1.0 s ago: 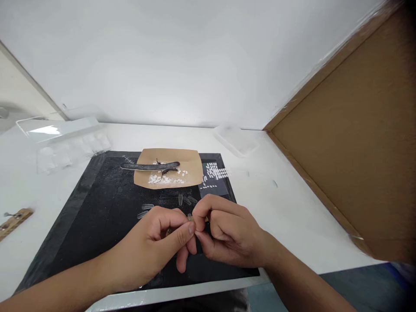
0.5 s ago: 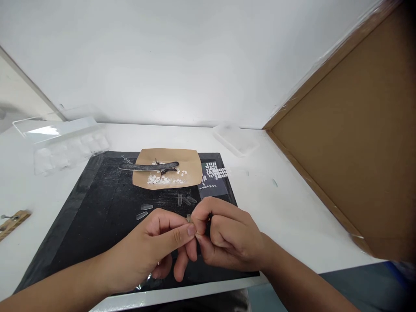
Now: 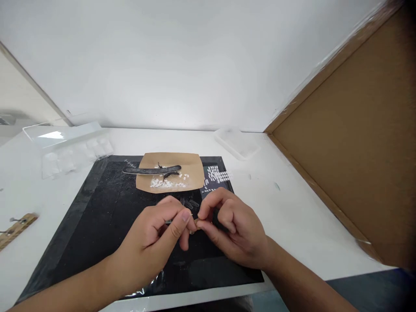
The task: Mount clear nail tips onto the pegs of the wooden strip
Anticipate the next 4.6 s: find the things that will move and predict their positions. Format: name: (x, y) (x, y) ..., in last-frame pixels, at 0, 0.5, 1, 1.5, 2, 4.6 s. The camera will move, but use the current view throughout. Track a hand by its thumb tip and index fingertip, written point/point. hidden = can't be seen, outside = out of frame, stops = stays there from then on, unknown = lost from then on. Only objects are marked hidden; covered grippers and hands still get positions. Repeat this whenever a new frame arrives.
left hand: (190, 213)/(193, 237) (186, 207)/(189, 225) (189, 207)/(184, 243) (194, 214)/(185, 247) (197, 216)/(191, 244) (161, 182)/(169, 198)
right hand: (203, 223)/(231, 232) (206, 208)/(197, 213) (192, 212)/(194, 210) (195, 220)/(198, 222) (195, 218)/(199, 226) unknown

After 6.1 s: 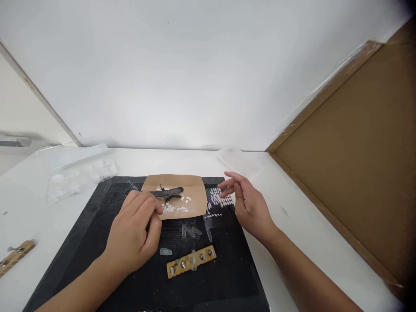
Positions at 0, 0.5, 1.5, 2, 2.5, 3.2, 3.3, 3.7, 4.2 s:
black nail file: (155, 193) (155, 193) (155, 193) (155, 193) (159, 204) (171, 217) (172, 220) (171, 228) (172, 223)
clear nail tip: (209, 234) (209, 234) (212, 236) (214, 237) (206, 214) (189, 204) (189, 204) (185, 208) (185, 205)
left hand: (155, 211)/(160, 217) (161, 208)/(167, 202) (162, 211)/(167, 194) (154, 197)/(158, 187) (158, 199)/(160, 194) (175, 218)/(174, 218) (178, 220)/(170, 226) (181, 226)/(177, 232) (180, 225)/(185, 221)
right hand: (232, 185)/(223, 176) (234, 184)/(230, 170) (207, 242)/(202, 233) (211, 236)/(219, 233) (207, 217)/(208, 215) (192, 202)/(196, 210) (194, 202)/(197, 210) (188, 205)/(194, 213) (187, 203)/(195, 214)

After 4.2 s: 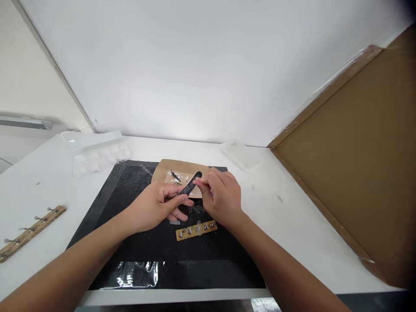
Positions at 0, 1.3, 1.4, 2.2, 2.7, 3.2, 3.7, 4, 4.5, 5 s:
left hand: (190, 196)/(193, 197) (189, 194)/(183, 210) stops

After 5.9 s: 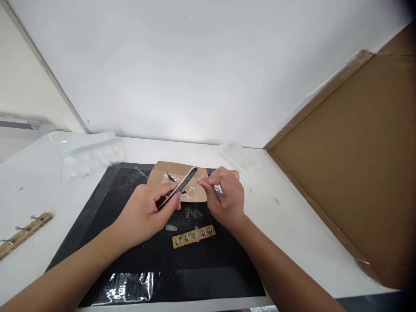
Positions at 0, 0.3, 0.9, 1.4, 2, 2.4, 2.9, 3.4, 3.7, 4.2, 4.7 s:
black nail file: (177, 190) (175, 185) (178, 192) (181, 191) (182, 190) (184, 190) stops
clear nail tip: (198, 179) (196, 185) (194, 183) (190, 189) (187, 192) (195, 182) (194, 183) (195, 186) stops
left hand: (180, 196)/(179, 204) (181, 192)/(180, 187) (184, 195)/(182, 205) (182, 193)/(177, 211) (182, 193)/(179, 209) (183, 193)/(183, 207) (184, 196)/(180, 212) (183, 194)/(181, 209) (184, 195)/(175, 214) (184, 195)/(182, 212) (185, 195)/(182, 214)
right hand: (201, 179)/(206, 188) (198, 183)/(203, 191) (198, 182)/(201, 191) (194, 184)/(198, 194) (192, 186)/(196, 196) (196, 181)/(201, 192) (197, 181)/(200, 192) (200, 181)/(202, 190) (193, 186)/(197, 197) (198, 184)/(202, 194) (198, 184)/(201, 194)

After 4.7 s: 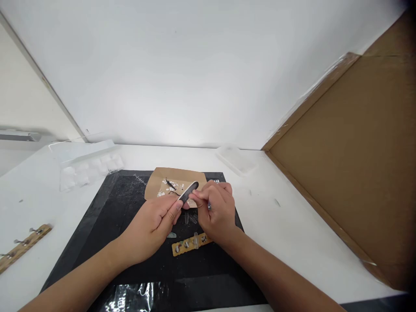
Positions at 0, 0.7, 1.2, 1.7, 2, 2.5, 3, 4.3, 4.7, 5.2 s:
black nail file: (183, 198) (185, 198) (176, 192) (167, 181) (171, 188) (168, 194) (162, 194) stops
clear nail tip: (190, 194) (193, 189) (202, 181) (190, 198) (188, 202) (191, 202) (193, 202) (189, 227) (186, 242) (177, 249)
left hand: (182, 202)/(180, 221) (184, 205)/(180, 222) (175, 197)/(180, 194) (169, 189)/(170, 172) (172, 193)/(178, 183) (176, 197)/(185, 194) (186, 201)/(192, 195) (190, 227)/(173, 218) (170, 192)/(174, 186) (167, 192)/(159, 174)
right hand: (195, 190)/(198, 200) (195, 187)/(200, 199) (205, 181)/(207, 189) (191, 198)/(200, 200) (191, 202)/(201, 209) (195, 202)/(205, 211) (195, 202)/(204, 213) (181, 243)/(193, 224) (179, 267)/(188, 234) (171, 276)/(181, 242)

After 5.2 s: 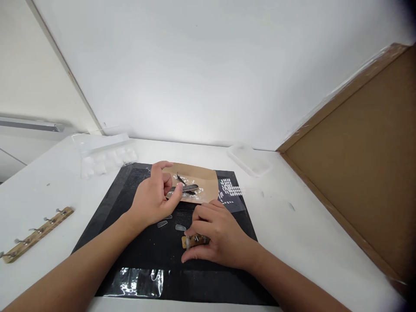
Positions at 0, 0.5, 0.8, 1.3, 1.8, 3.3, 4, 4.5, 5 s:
left hand: (179, 185)/(172, 167) (179, 186)/(172, 167) (180, 186)/(173, 168) (180, 187)/(174, 169) (182, 187)/(175, 170) (177, 188)/(175, 171) (173, 183)/(174, 172) (164, 177)/(165, 167) (165, 177)/(165, 167)
right hand: (181, 266)/(191, 235) (180, 263)/(189, 235) (181, 261)/(189, 234) (181, 261)/(191, 237) (183, 268)/(191, 233) (185, 247)/(193, 246) (188, 217)/(189, 216) (174, 235)/(177, 226) (176, 235)/(180, 230)

